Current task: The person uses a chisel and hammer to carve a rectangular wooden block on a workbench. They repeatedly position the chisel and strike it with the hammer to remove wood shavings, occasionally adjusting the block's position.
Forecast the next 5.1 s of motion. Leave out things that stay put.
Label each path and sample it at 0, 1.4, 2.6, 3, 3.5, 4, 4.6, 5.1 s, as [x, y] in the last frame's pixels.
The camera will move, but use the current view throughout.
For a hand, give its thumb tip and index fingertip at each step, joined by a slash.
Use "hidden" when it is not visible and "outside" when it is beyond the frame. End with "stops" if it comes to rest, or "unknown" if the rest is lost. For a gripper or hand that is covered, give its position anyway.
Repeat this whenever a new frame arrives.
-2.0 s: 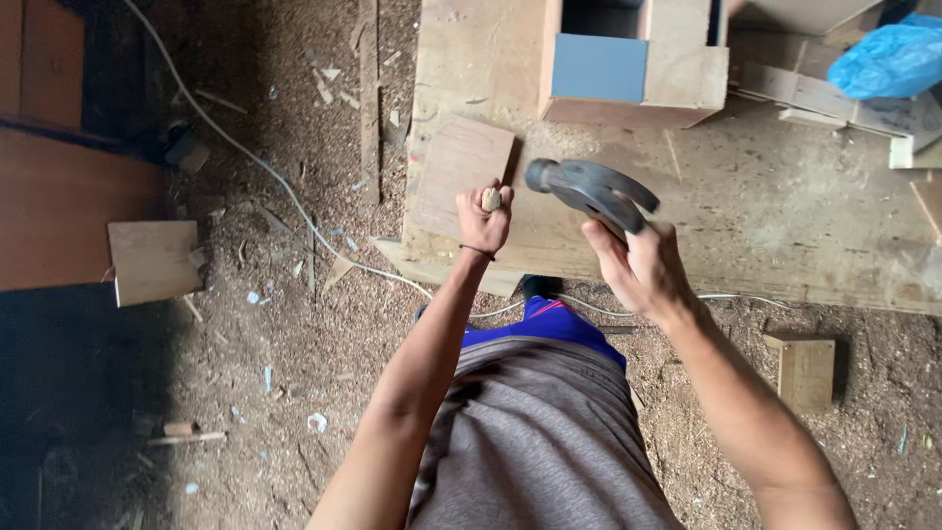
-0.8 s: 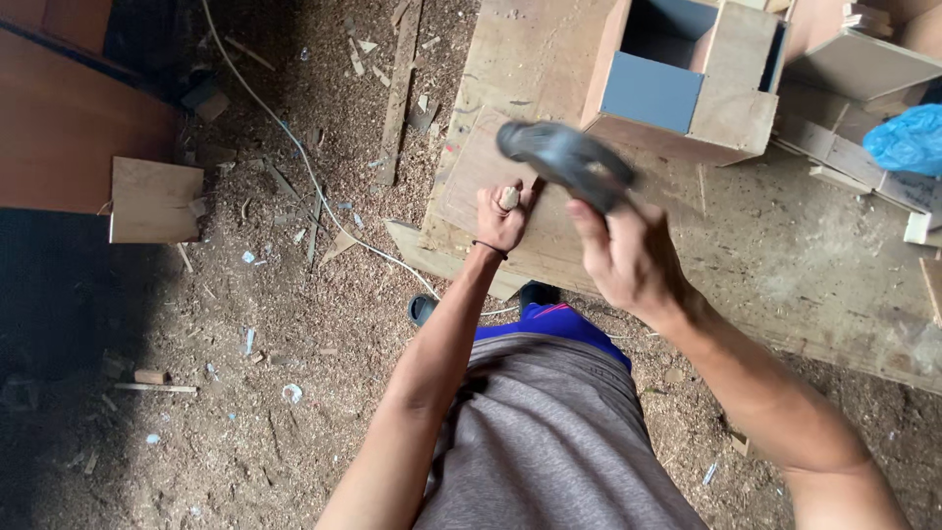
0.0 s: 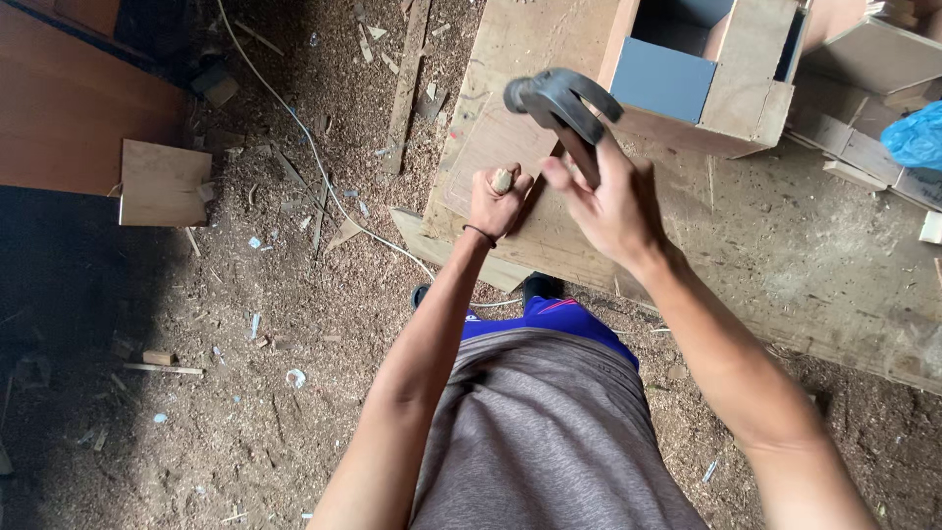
claw hammer with dark wooden handle: [577, 135] [647, 245] [595, 129] [562, 138] [515, 148] [569, 177] [565, 177] [534, 142]
chisel with orange wooden handle: [502, 183] [566, 231] [521, 187] [510, 180] [448, 183] [434, 186] [448, 186] [459, 191]
rectangular wooden block: [500, 153] [501, 154] [478, 165] stops
left hand: [533, 172]/[514, 190] [498, 232]/[471, 185] [516, 236]/[494, 206] [504, 220]/[505, 191] [484, 207]/[486, 190] [481, 207]/[479, 193] [482, 211]/[482, 196] [482, 214]/[485, 199]
right hand: [550, 164]/[568, 113] [602, 252]/[621, 228] [538, 150]/[577, 125] [518, 161]/[536, 145] [468, 159]/[483, 122] [534, 182]/[548, 163] [527, 175]/[538, 167] [533, 159]/[536, 163]

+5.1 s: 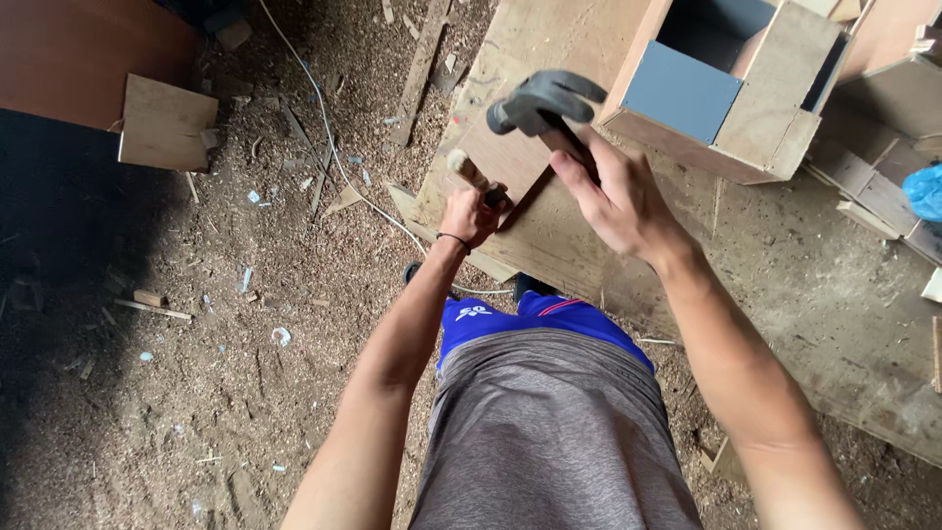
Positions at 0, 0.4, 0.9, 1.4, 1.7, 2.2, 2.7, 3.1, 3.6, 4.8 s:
claw hammer with dark wooden handle: [567, 140] [538, 173] [521, 187] [524, 182] [538, 185] [585, 193] [553, 200] [579, 192] [580, 221] [542, 167]
chisel with orange wooden handle: [477, 178] [488, 186] [496, 188] [499, 193] [501, 191] [507, 196] [512, 199] [515, 203] [515, 201] [478, 166]
right hand: [563, 158]/[564, 161] [542, 200]/[529, 168] [525, 198]/[524, 160] [524, 201]/[519, 160] [540, 204]/[535, 163] [557, 217]/[559, 196] [551, 226]/[555, 200] [569, 215]/[570, 187] [566, 234]/[567, 220] [522, 184]/[549, 138]

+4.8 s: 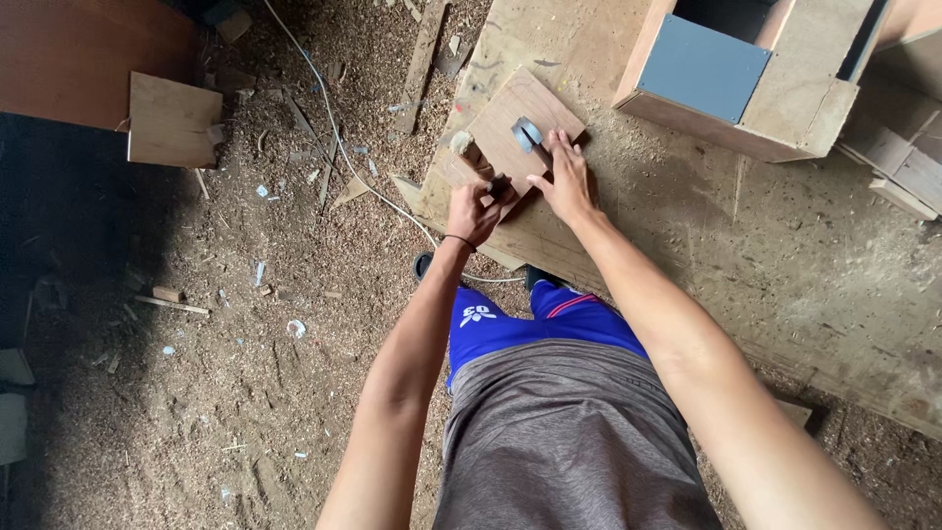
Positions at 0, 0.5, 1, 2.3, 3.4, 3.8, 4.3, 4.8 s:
claw hammer with dark wooden handle: [548, 159] [548, 160] [547, 160] [545, 162] [543, 161] [555, 141] [591, 227] [597, 248]
chisel with orange wooden handle: [480, 165] [433, 212] [450, 190] [461, 174] [494, 195] [502, 197] [512, 207] [523, 209]
left hand: [509, 189]/[507, 182] [485, 208]/[481, 196] [494, 199]/[494, 186] [497, 199]/[497, 189] [497, 211]/[504, 202] [496, 214]/[501, 204] [507, 217]/[512, 203] [509, 221]/[515, 201]
right hand: [527, 178]/[554, 128] [527, 180]/[553, 129] [528, 179]/[556, 128] [525, 181]/[556, 128] [527, 182]/[553, 131] [536, 147]/[553, 156] [567, 228]/[571, 205] [591, 274]/[594, 256]

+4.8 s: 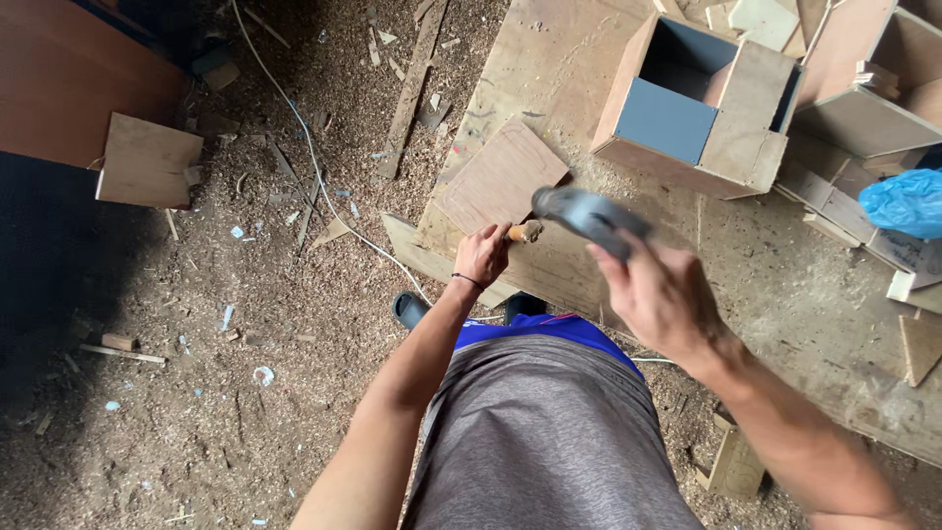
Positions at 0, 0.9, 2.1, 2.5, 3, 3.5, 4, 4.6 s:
claw hammer with dark wooden handle: [606, 233] [627, 264] [613, 235] [609, 217] [562, 180] [561, 216] [576, 214] [572, 216]
chisel with orange wooden handle: [517, 233] [519, 235] [525, 230] [524, 232] [505, 229] [470, 200] [472, 196] [531, 264]
right hand: [603, 254]/[602, 242] [599, 271]/[607, 261] [592, 255]/[595, 233] [595, 239]/[599, 206] [548, 200]/[562, 195] [524, 209]/[546, 165] [526, 209]/[547, 180] [523, 212]/[542, 186]

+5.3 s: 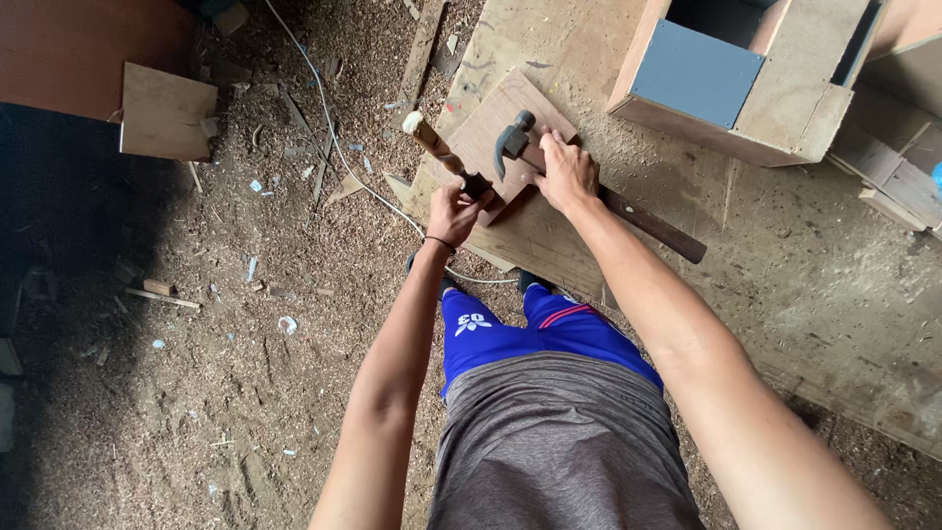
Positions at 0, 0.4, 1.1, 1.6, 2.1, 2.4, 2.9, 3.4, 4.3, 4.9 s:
claw hammer with dark wooden handle: [583, 185] [585, 184] [584, 187] [580, 187] [582, 187] [580, 188] [578, 187] [562, 177] [463, 196] [437, 200]
chisel with orange wooden handle: [452, 162] [448, 158] [350, 164] [373, 218] [380, 218] [383, 221] [393, 210] [423, 183] [451, 169] [455, 159]
left hand: [489, 192]/[484, 190] [487, 191]/[488, 179] [413, 171]/[402, 155] [416, 184]/[406, 179] [421, 181]/[410, 179] [422, 180]/[411, 181] [428, 175]/[418, 177] [442, 176]/[432, 171] [452, 174]/[441, 165] [460, 174]/[448, 164]
right hand: [524, 179]/[550, 150] [524, 179]/[549, 149] [524, 180]/[548, 148] [520, 181]/[544, 150] [523, 182]/[546, 152] [522, 182]/[544, 149] [521, 182]/[542, 148] [520, 173]/[534, 147] [444, 211]/[453, 184] [447, 211]/[408, 191]

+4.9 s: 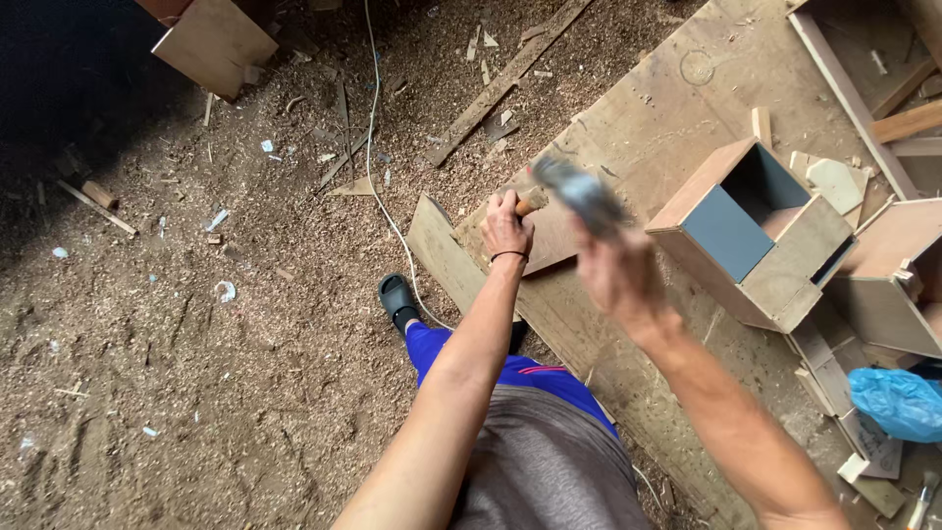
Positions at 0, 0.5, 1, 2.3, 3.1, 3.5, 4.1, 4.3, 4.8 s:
claw hammer with dark wooden handle: [592, 206] [661, 199] [593, 213] [603, 196] [597, 248] [595, 266] stops
chisel with orange wooden handle: [524, 206] [523, 209] [529, 210] [529, 205] [452, 241] [447, 246] [448, 253] [450, 255] [457, 256]
left hand: [520, 220]/[517, 207] [524, 217]/[516, 207] [527, 219]/[521, 208] [528, 216]/[522, 204] [504, 226]/[491, 231] [497, 228]/[487, 229] [497, 236]/[489, 234] [500, 236]/[491, 237] [505, 236]/[498, 239]
right hand: [594, 218]/[572, 188] [616, 214]/[634, 205] [587, 234]/[590, 227] [597, 229]/[597, 213] [581, 258]/[596, 251] [567, 264]/[596, 248] stops

